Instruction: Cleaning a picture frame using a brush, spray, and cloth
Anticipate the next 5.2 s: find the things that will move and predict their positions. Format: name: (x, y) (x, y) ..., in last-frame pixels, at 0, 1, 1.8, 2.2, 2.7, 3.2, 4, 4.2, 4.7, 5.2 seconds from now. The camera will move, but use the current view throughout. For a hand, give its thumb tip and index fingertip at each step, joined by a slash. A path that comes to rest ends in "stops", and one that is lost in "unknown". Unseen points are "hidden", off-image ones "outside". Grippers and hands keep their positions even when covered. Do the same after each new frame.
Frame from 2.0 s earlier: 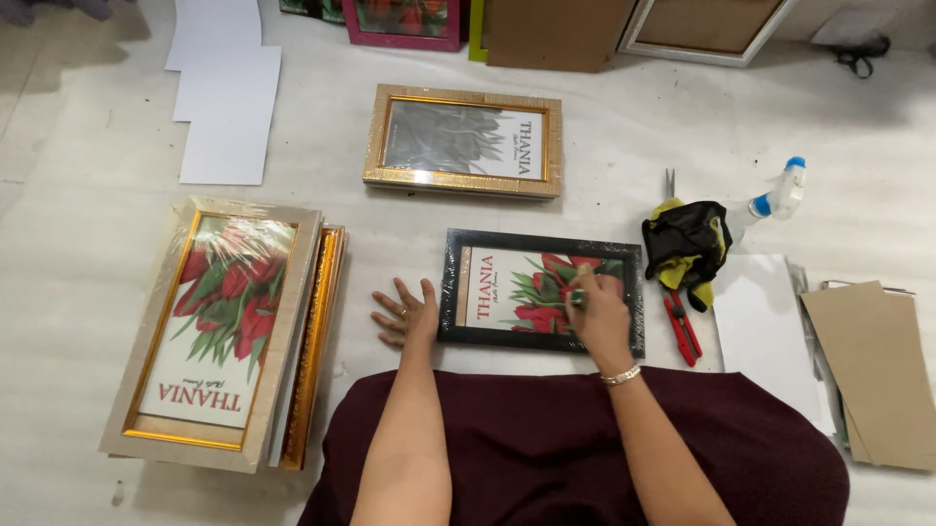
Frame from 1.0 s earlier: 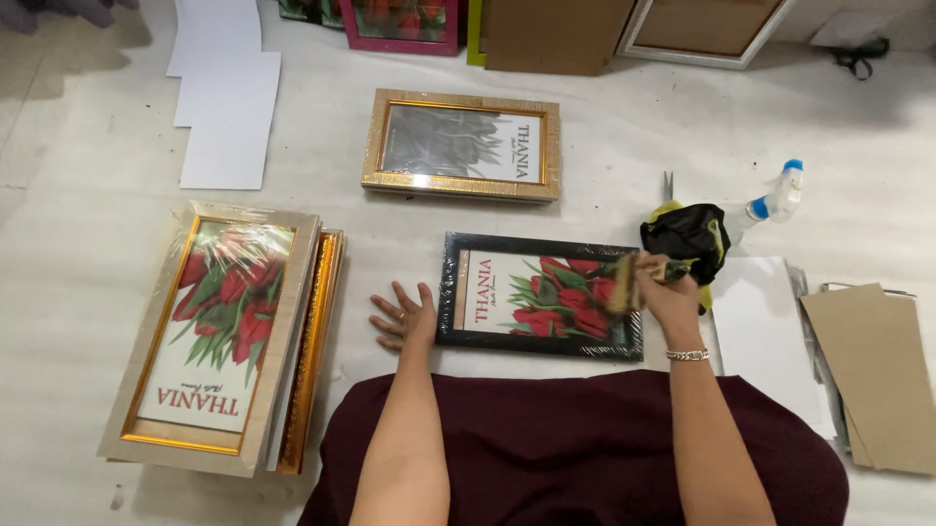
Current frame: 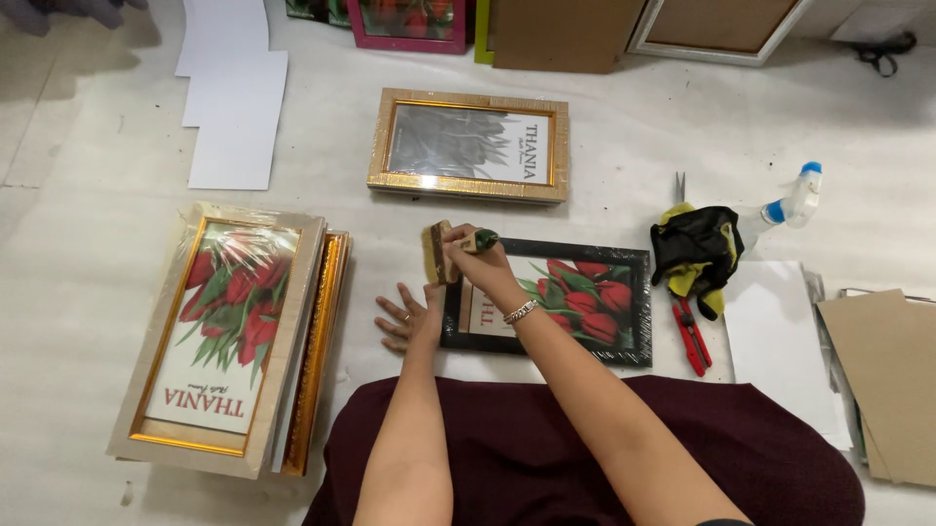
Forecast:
wide wooden paintbrush: (453, 250) (657, 266) (474, 270) (624, 279) (589, 302) (486, 326) (646, 325) (612, 336) (618, 303) (707, 244)
right hand: (443, 251)/(442, 244) (643, 268)/(654, 266) (467, 264)/(470, 258) (616, 279)/(612, 269) (579, 306)/(579, 297) (483, 323)/(482, 313) (649, 330)/(657, 305) (621, 326)/(623, 312) (640, 285)/(640, 276) (689, 243)/(696, 243)

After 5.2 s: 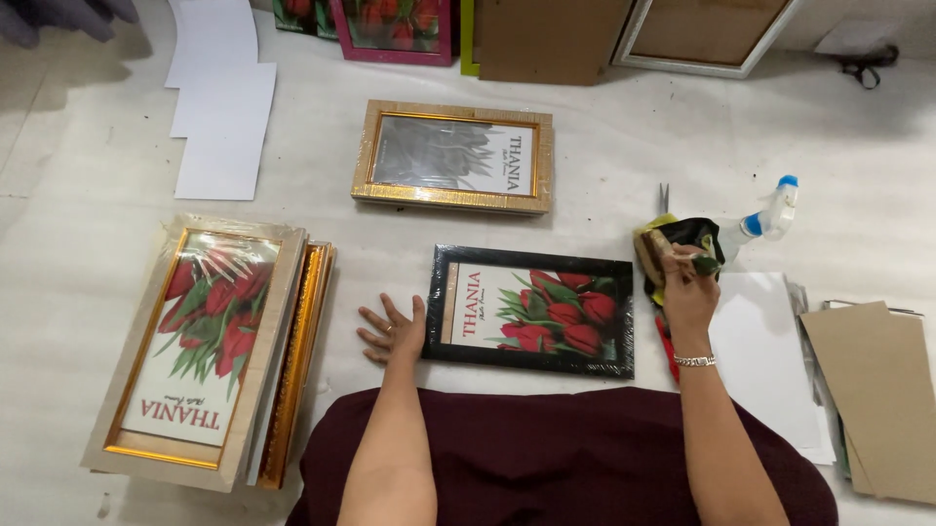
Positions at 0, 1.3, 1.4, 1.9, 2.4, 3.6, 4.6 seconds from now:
wide wooden paintbrush: (677, 256) (535, 324) (534, 327) (592, 236) (518, 282) (472, 327) (491, 221)
right hand: (660, 255)/(667, 255) (539, 320)/(539, 302) (534, 330)/(539, 300) (576, 241)/(592, 238) (519, 283)/(523, 274) (476, 316)/(475, 299) (482, 220)/(500, 223)

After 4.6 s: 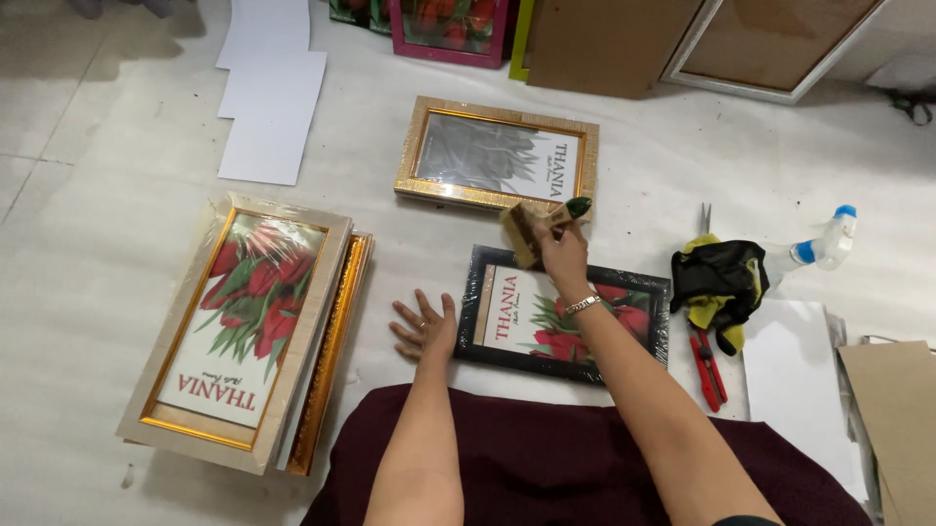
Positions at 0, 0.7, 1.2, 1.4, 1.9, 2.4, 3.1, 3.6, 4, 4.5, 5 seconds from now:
wide wooden paintbrush: (537, 226) (503, 263) (533, 256) (606, 268) (581, 279) (633, 301) (512, 315) (679, 333) (497, 333) (718, 346) (695, 311)
right hand: (529, 225)/(544, 229) (505, 258)/(517, 241) (535, 255)/(551, 254) (609, 269)/(633, 264) (584, 283)/(602, 277) (633, 304)/(652, 300) (514, 317)/(530, 306) (667, 333)/(686, 329) (503, 338)/(515, 330) (707, 347)/(725, 351) (695, 309)/(716, 304)

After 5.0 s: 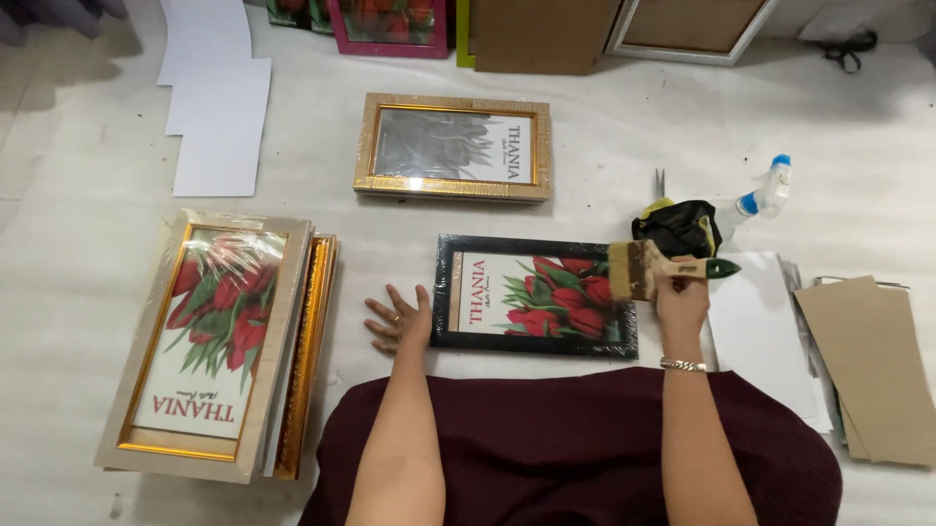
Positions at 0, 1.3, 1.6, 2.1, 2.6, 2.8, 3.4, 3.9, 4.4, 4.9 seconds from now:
wide wooden paintbrush: (655, 270) (633, 164) (617, 175) stops
clear spray bottle with blue nozzle: (740, 209) (740, 209) (740, 209) (770, 213) (765, 196) (744, 228) (678, 332) (599, 328) (750, 240) (749, 203)
right hand: (656, 269)/(676, 262) (598, 186)/(621, 167) (591, 221)/(594, 187) (762, 193)/(819, 204) (762, 182)/(794, 175) (753, 202)/(793, 177) (603, 299)/(631, 300) (550, 310)/(560, 297) (758, 226)/(796, 208) (758, 183)/(789, 174)

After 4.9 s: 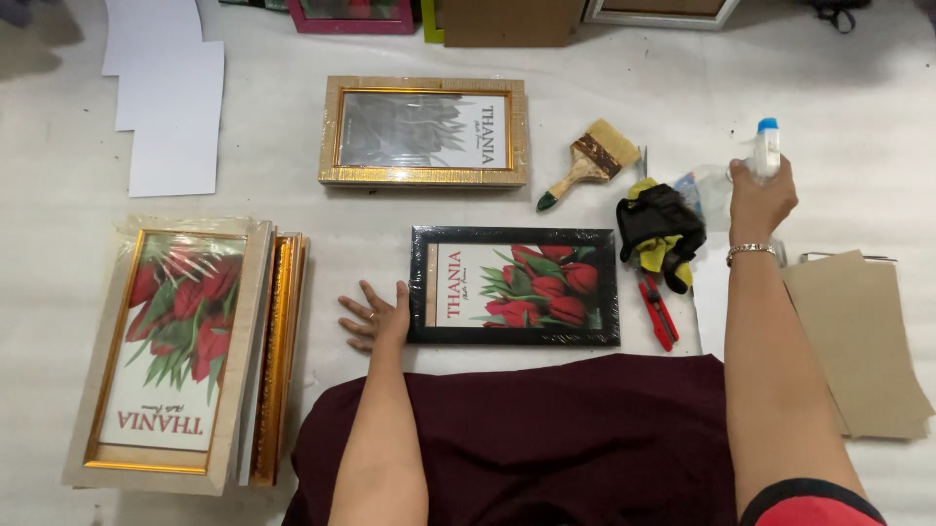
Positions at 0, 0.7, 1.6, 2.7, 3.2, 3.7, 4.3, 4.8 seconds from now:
clear spray bottle with blue nozzle: (727, 187) (701, 183) stops
black and yellow cloth: (660, 228) (646, 220) (516, 309) (591, 283) (444, 328) (584, 289) (448, 272) (573, 257)
right hand: (736, 166)/(767, 156) (656, 232)/(679, 235) (554, 320)/(538, 292) (582, 309)/(596, 296) (436, 346)/(447, 341) (572, 309)/(596, 290) (461, 295)/(455, 268) (561, 274)/(581, 251)

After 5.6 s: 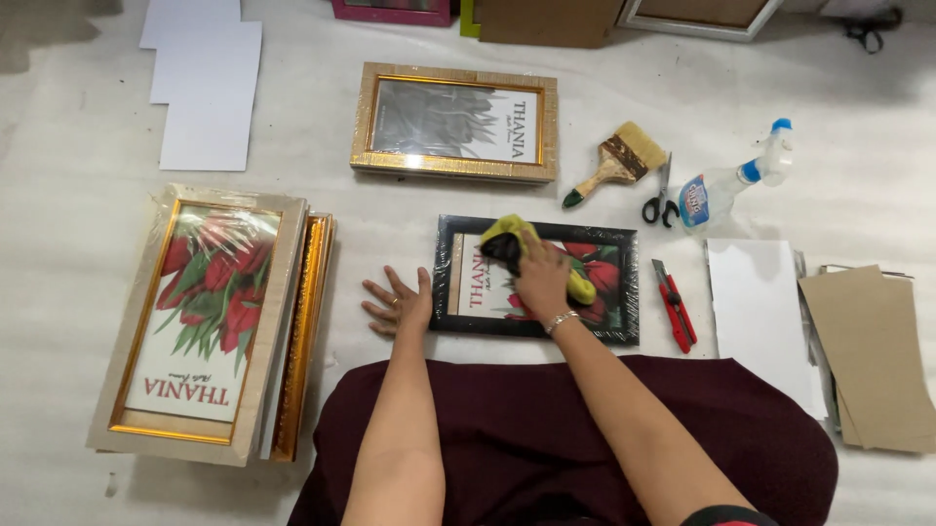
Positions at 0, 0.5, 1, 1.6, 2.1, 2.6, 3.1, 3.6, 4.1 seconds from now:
black and yellow cloth: (519, 250) (590, 268) (454, 290) (603, 282) (454, 287) (576, 306) (518, 299) (494, 311) (586, 299)
right hand: (520, 274)/(521, 258) (564, 288)/(581, 284) (461, 313)/(454, 284) (581, 300)/(610, 284) (457, 311)/(450, 267) (588, 319)/(577, 293) (517, 317)/(516, 292) (511, 327)/(495, 301) (584, 315)/(594, 292)

